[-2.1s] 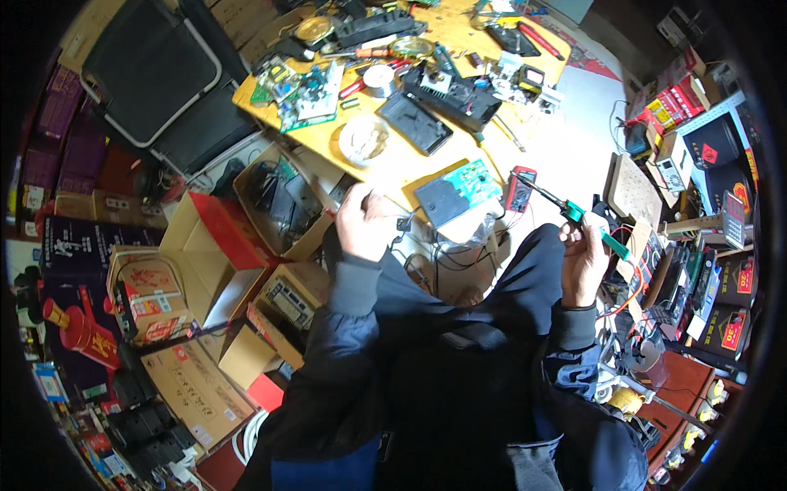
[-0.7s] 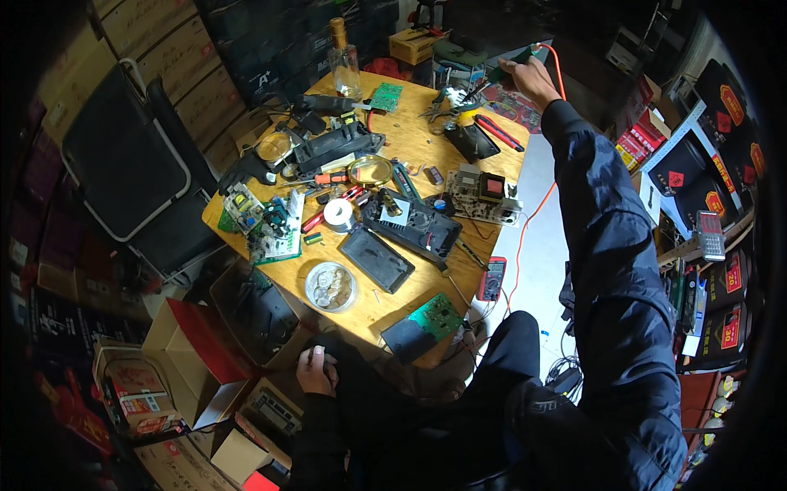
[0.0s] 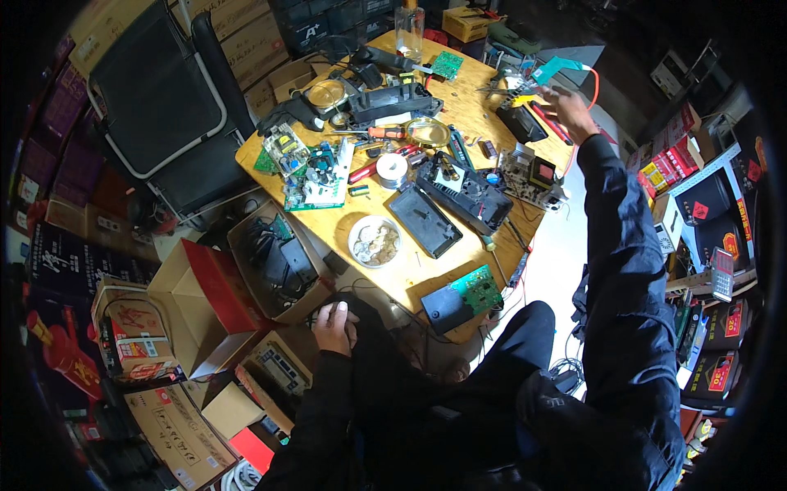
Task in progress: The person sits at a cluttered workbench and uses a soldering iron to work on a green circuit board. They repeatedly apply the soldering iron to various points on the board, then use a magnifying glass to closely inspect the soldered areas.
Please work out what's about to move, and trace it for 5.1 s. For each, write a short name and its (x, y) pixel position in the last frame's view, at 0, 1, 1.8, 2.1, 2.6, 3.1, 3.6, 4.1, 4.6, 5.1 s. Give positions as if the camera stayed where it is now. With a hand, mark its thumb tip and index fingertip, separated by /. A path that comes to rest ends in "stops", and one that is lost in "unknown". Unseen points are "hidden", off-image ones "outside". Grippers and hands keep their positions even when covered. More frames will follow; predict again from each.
gold-rimmed magnifying glass: (428, 133) (484, 111) (513, 329) (510, 338) (509, 343) (516, 348) stops
left hand: (342, 305)/(343, 306) (342, 311)/(343, 311) (457, 312)/(451, 275) (463, 314)/(457, 275) (467, 324)/(459, 282) (468, 324)/(460, 282) (464, 323)/(458, 285) (469, 323)/(464, 281) stops
right hand: (543, 86)/(539, 89) (503, 143)/(508, 146) (516, 362)/(504, 354) (515, 372)/(502, 355) (512, 383)/(502, 371) (517, 388)/(508, 374) (517, 387)/(509, 374) (516, 387)/(508, 356) (518, 389)/(507, 361) (518, 389)/(507, 363)

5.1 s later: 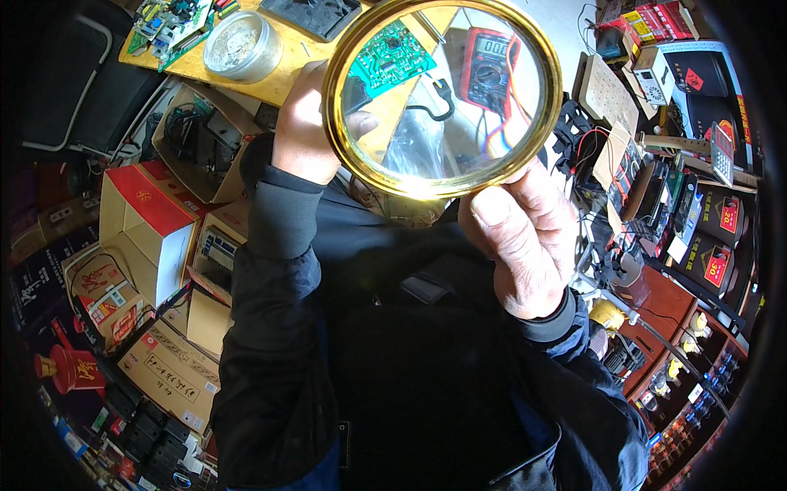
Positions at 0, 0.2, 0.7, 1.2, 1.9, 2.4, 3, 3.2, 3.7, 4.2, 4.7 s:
gold-rimmed magnifying glass: (441, 96) (442, 94) (446, 96) (448, 97) (431, 78) (522, 127) (641, 255) (636, 281) (639, 314) (632, 340) (641, 361)
green circuit board in black casing: (376, 70) (376, 71) (381, 81) (382, 80) (383, 81) (457, 90) (595, 198) (597, 217) (611, 241) (614, 270) (639, 303)
left hand: (395, 122)/(368, 60) (393, 122)/(367, 60) (411, 131)/(365, 54) (398, 119)/(368, 57) (384, 113)/(356, 64) (472, 158)/(449, 47) (574, 216)/(602, 161) (564, 242)/(602, 195) (585, 269)/(619, 219) (589, 295)/(621, 248) (621, 323)/(653, 284)
right hand: (480, 204)/(452, 156) (480, 204)/(451, 159) (482, 201)/(453, 154) (484, 196)/(457, 155) (469, 151)/(443, 138) (536, 246)/(514, 186) (614, 320)/(616, 281) (608, 340)/(610, 305) (608, 370)/(618, 339) (603, 387)/(610, 360) (613, 399)/(621, 373)

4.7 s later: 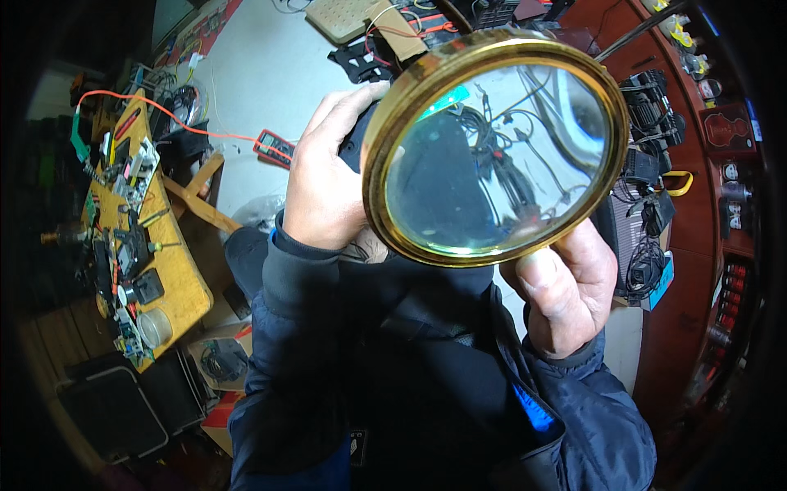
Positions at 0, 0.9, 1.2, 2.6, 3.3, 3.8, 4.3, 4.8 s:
gold-rimmed magnifying glass: (497, 150) (558, 141) (556, 142) (550, 153) (546, 154) (547, 153) (540, 156) (519, 156)
green circuit board in black casing: (406, 120) (446, 104) (445, 107) (436, 116) (432, 118) (437, 115) stops
left hand: (421, 166)/(388, 85) (474, 157)/(445, 59) (471, 156)/(439, 62) (465, 163)/(428, 79) (454, 171)/(417, 85) (454, 171)/(416, 90) (432, 170)/(407, 84) (422, 168)/(410, 84)
right hand: (522, 259)/(498, 206) (576, 246)/(552, 202) (573, 252)/(552, 202) (566, 273)/(543, 221) (563, 275)/(542, 212) (562, 281)/(546, 219) (557, 284)/(540, 225) (545, 271)/(522, 228)

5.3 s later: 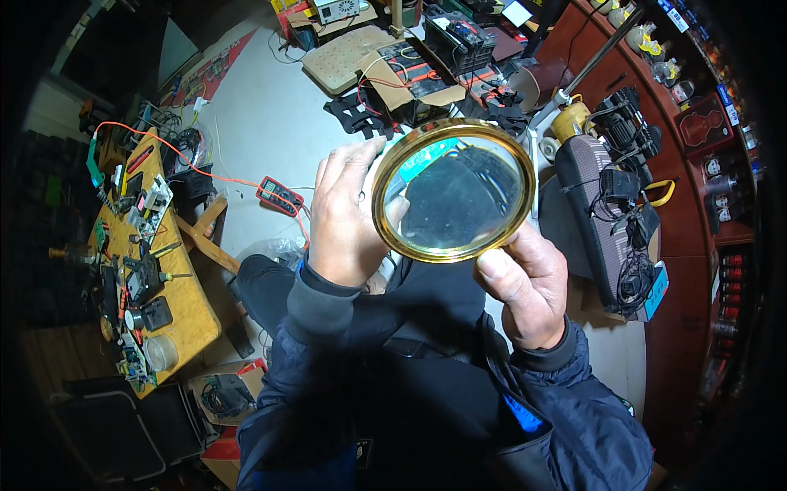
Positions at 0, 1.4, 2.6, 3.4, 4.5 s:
gold-rimmed magnifying glass: (454, 191) (461, 204) (469, 209) hidden (468, 204)
green circuit board in black casing: (416, 163) (398, 151) hidden hidden (397, 155)
right hand: (485, 258)/(463, 234) (489, 275)/(468, 243) (494, 283)/(475, 246) unknown

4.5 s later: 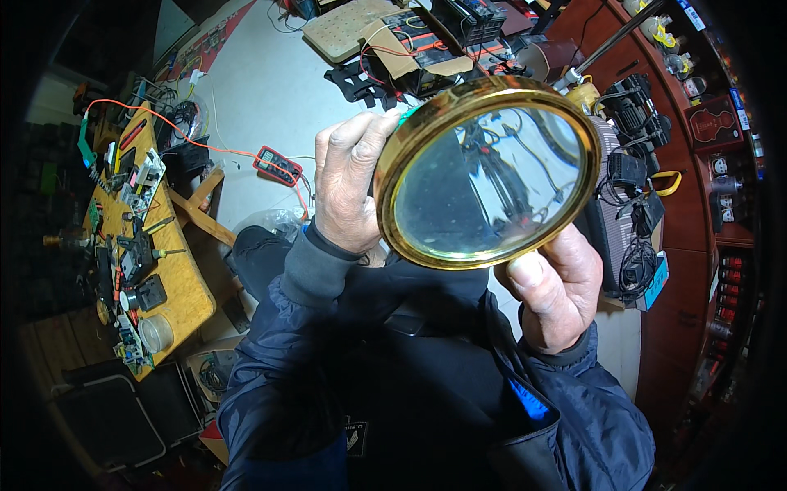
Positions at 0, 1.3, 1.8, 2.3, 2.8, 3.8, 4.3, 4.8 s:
gold-rimmed magnifying glass: (487, 174) (489, 176) (487, 176) (482, 173) (485, 159) (514, 149) (517, 145) (393, 195)
green circuit board in black casing: (406, 119) (406, 123) (405, 123) (397, 125) (351, 171) (367, 177) stops
left hand: (416, 179)/(401, 113) (418, 175)/(401, 113) (415, 169)/(398, 115) (408, 173)/(383, 113) (337, 178)/(350, 159) (388, 193)/(373, 163) (401, 198)/(380, 167) (420, 199)/(385, 154)
right hand: (512, 263)/(491, 224) (513, 262)/(490, 216) (511, 262)/(490, 214) (507, 258)/(486, 215) (506, 236)/(481, 203) (528, 218)/(501, 190) (528, 215)/(504, 184) (435, 262)/(418, 247)

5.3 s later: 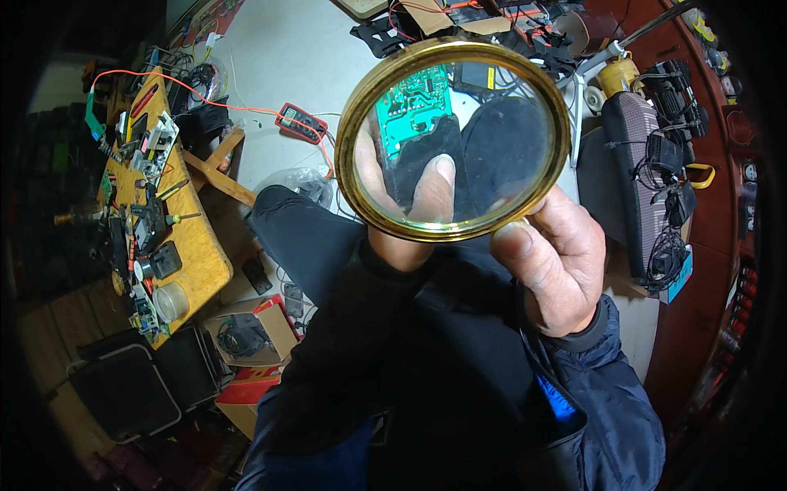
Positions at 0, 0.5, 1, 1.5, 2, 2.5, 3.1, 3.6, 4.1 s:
gold-rimmed magnifying glass: (453, 140) (455, 142) (455, 132) (456, 137) (462, 130) (475, 142) (478, 147) stops
green circuit board in black casing: (416, 129) (417, 129) (417, 129) (426, 130) (433, 132) (423, 124) (428, 123) stops
left hand: (471, 171)/(421, 113) (461, 169)/(412, 115) (453, 173)/(415, 120) (437, 165)/(416, 117) (417, 166)/(416, 122) (398, 151)/(420, 114) (378, 129)/(433, 107) (375, 119)/(435, 91) (388, 135)/(427, 79)
right hand: (501, 229)/(481, 200) (500, 229)/(483, 202) (506, 228)/(490, 211) (503, 225)/(485, 203) (508, 222)/(487, 195) (508, 253)/(499, 218) (509, 258)/(508, 226) (512, 263)/(510, 231) (514, 263)/(509, 230)

